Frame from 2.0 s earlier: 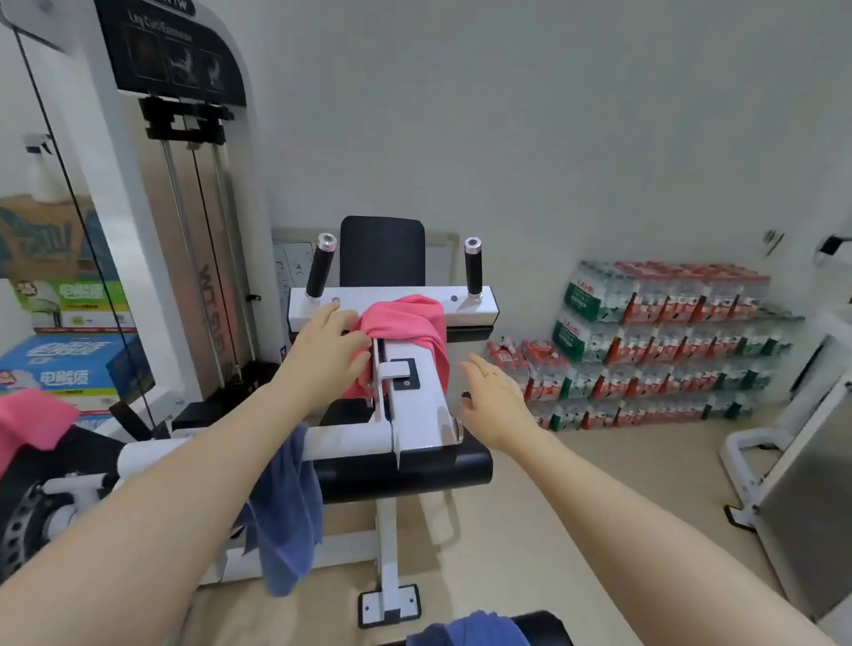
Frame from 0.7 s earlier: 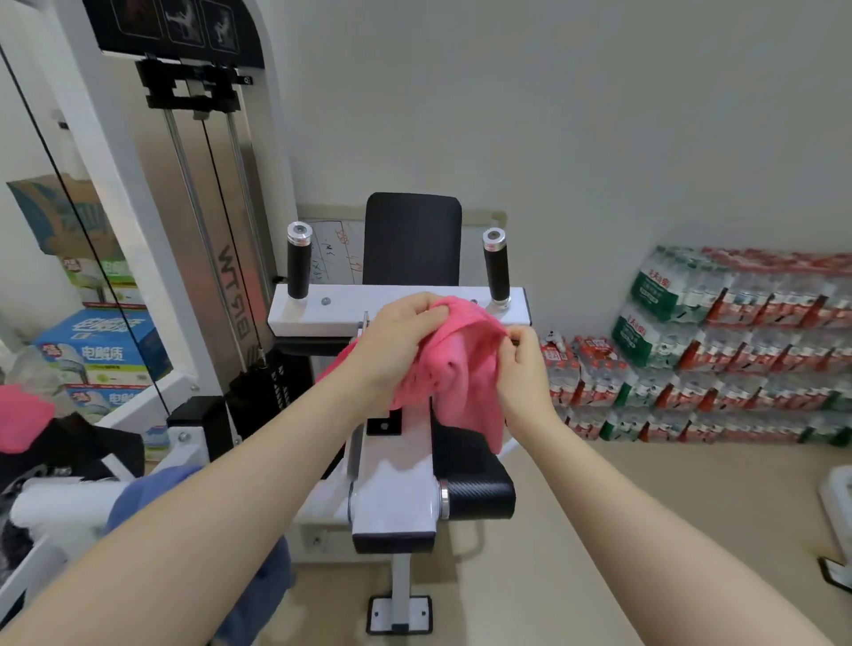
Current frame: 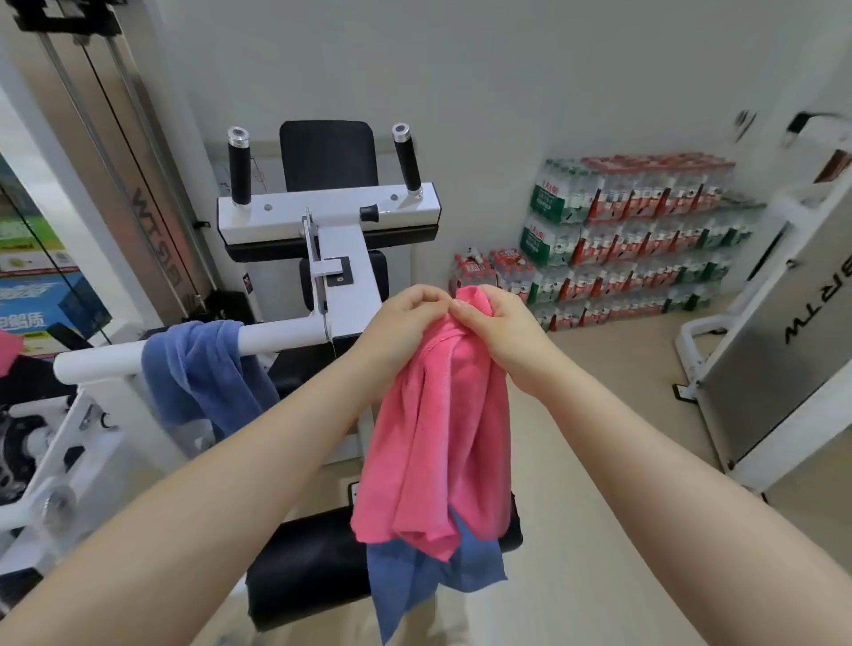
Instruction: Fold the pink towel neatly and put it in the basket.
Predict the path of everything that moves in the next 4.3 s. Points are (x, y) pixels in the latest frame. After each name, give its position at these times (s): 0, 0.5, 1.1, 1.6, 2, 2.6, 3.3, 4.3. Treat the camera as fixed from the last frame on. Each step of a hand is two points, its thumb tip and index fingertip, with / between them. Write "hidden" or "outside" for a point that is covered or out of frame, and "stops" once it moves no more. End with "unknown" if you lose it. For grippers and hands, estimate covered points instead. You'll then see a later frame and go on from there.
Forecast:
pink towel: (439, 426) (521, 397) (584, 401) (616, 420) (619, 410) (605, 420) (608, 427) (618, 440)
left hand: (450, 307)/(457, 306) (494, 319)/(503, 312) (502, 321)/(520, 333) (643, 319)/(628, 328) (609, 366)/(604, 367) (573, 363)/(552, 340) (560, 383)/(554, 360) (580, 357)/(593, 350)
right hand: (446, 300)/(449, 315) (539, 282)/(521, 298) (581, 312)/(568, 303) (585, 325)/(582, 330) (592, 330)/(589, 325) (595, 353)/(607, 361) (608, 345)/(617, 346) (583, 356)/(587, 368)

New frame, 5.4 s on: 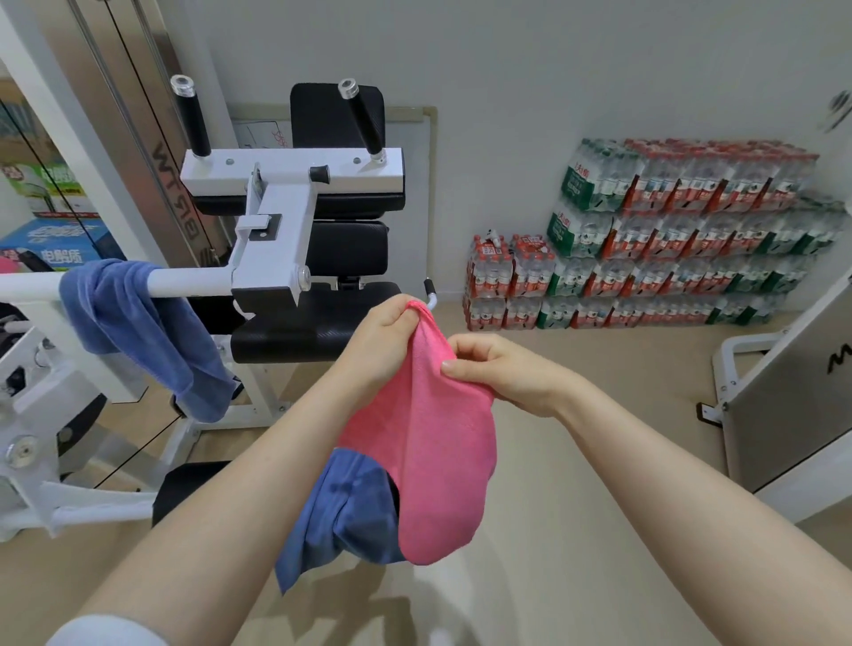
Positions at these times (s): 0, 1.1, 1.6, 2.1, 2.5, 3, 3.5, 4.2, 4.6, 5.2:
pink towel: (433, 426) (408, 420) (398, 381) (397, 371) (391, 388) (386, 382) (399, 384) (384, 348) (372, 354) (397, 355)
left hand: (420, 306)/(434, 323) (398, 315)/(403, 314) (362, 289)/(364, 281) (336, 303)/(340, 296) (342, 308)/(348, 304) (337, 308)/(343, 314) (332, 315)/(329, 320) (291, 281)/(301, 296) (275, 259)/(301, 274) (372, 268)/(381, 306)
right hand: (436, 368)/(435, 373) (449, 394)/(478, 398) (421, 359)/(466, 361) (484, 333)/(482, 332) (480, 349)/(472, 350) (471, 336)/(482, 338) (490, 308)/(492, 316) (491, 286)/(487, 275) (485, 282)/(480, 274) (396, 304)/(391, 288)

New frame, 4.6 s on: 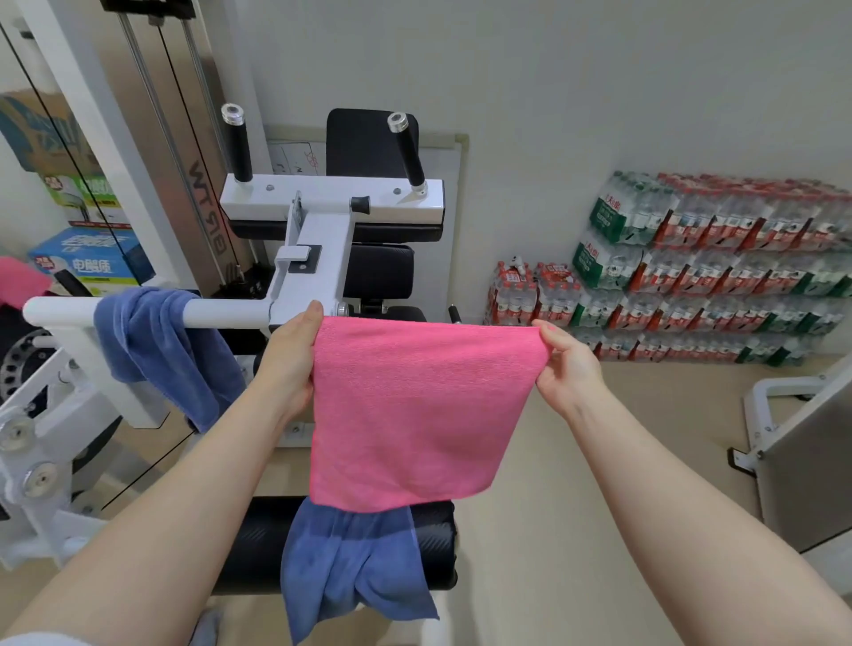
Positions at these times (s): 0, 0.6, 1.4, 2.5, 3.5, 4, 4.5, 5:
pink towel: (415, 406) (449, 416) (474, 476) (423, 389) (361, 337) (320, 349) (318, 323) (308, 279)
left hand: (320, 300)/(345, 317) (426, 319)/(431, 358) (481, 372)/(504, 364) (374, 290)/(393, 298) (312, 249)/(346, 245) (257, 228)/(319, 261) (289, 270)/(301, 259) (274, 228)/(276, 223)
right hand: (537, 332)/(533, 323) (450, 359)/(448, 343) (457, 356)/(466, 351) (459, 338)/(496, 346) (428, 241)/(425, 236) (350, 290)/(346, 292) (372, 296)/(359, 305) (359, 234)/(362, 232)

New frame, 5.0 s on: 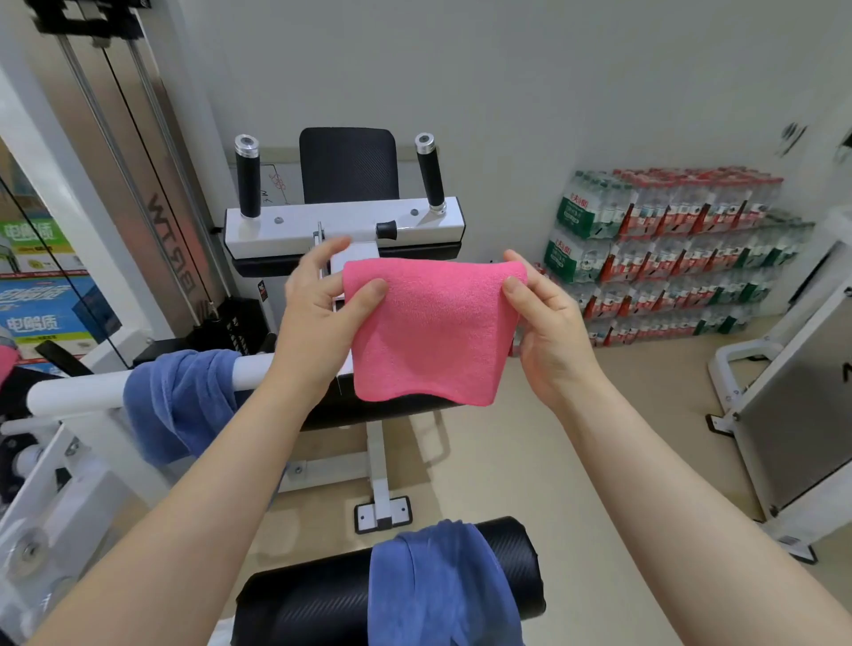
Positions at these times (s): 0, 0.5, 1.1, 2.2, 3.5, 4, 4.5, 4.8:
pink towel: (431, 329) (412, 333) (495, 451) hidden hidden hidden hidden hidden
left hand: (386, 277)/(389, 271) (385, 320)/(378, 290) (473, 460)/(452, 384) unknown
right hand: (488, 274)/(484, 271) (452, 312)/(457, 263) (543, 468)/(532, 411) unknown

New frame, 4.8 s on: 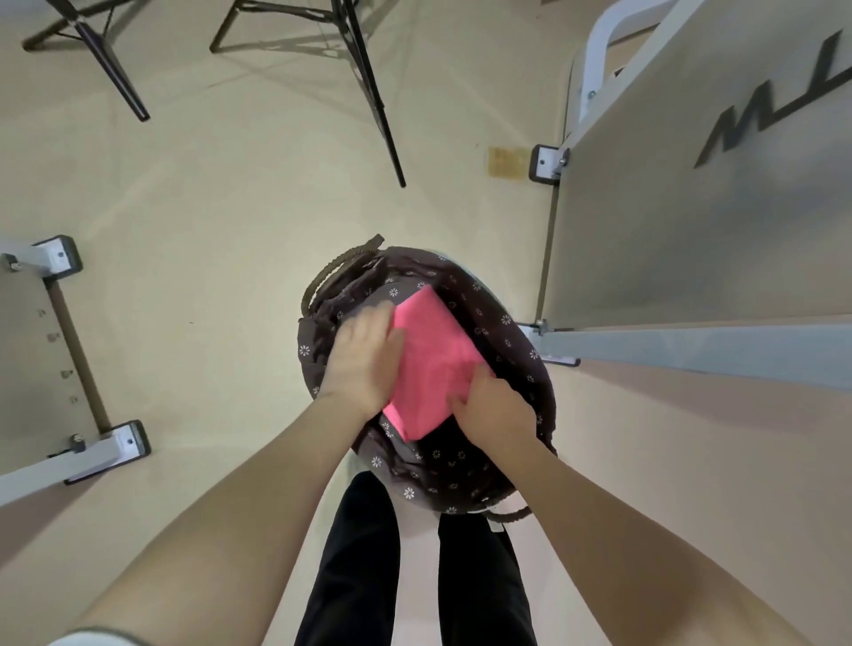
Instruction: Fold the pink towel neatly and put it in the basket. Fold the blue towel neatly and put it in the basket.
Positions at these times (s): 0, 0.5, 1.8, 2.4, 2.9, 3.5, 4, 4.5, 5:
pink towel: (431, 362) (432, 391) hidden hidden hidden hidden hidden hidden hidden
left hand: (392, 340)/(392, 318) (385, 398)/(395, 376) unknown
right hand: (457, 390)/(477, 373) (521, 419)/(526, 381) outside unknown

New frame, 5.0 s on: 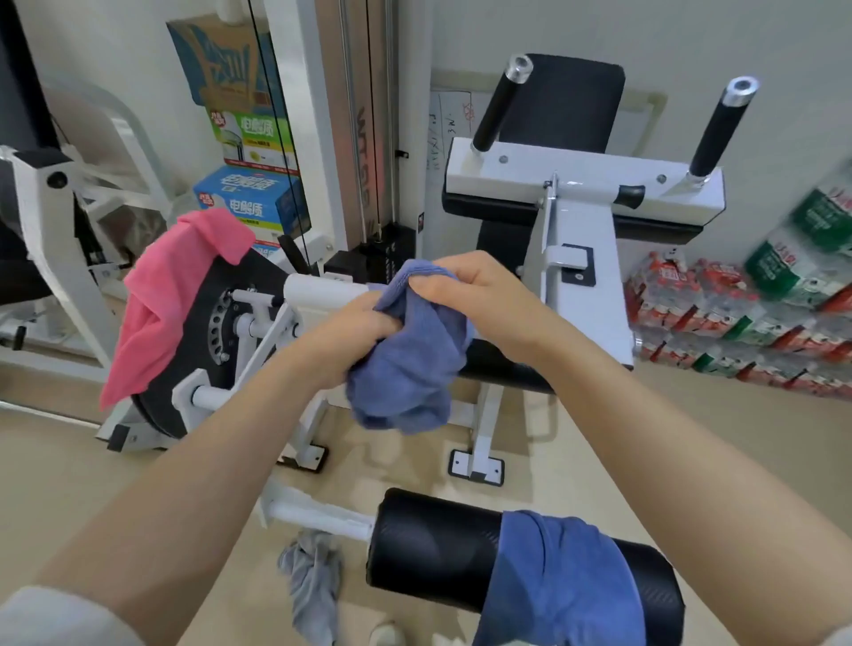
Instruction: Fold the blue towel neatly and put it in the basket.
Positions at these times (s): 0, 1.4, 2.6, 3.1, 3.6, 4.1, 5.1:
blue towel: (410, 353) (524, 492) (516, 486) (569, 561) (513, 476) (558, 561) (564, 550)
left hand: (414, 333)/(421, 323) (494, 516)/(481, 538) (582, 473)/(603, 480) (730, 621)/(723, 551) (529, 465)/(551, 471) (678, 583)/(711, 525) (656, 521)/(681, 537)
right hand: (411, 283)/(399, 312) (691, 463)/(664, 477) (683, 620)/(682, 624) (692, 554)/(706, 605) (730, 516)/(746, 559) (682, 570)/(641, 498) (695, 586)/(710, 601)

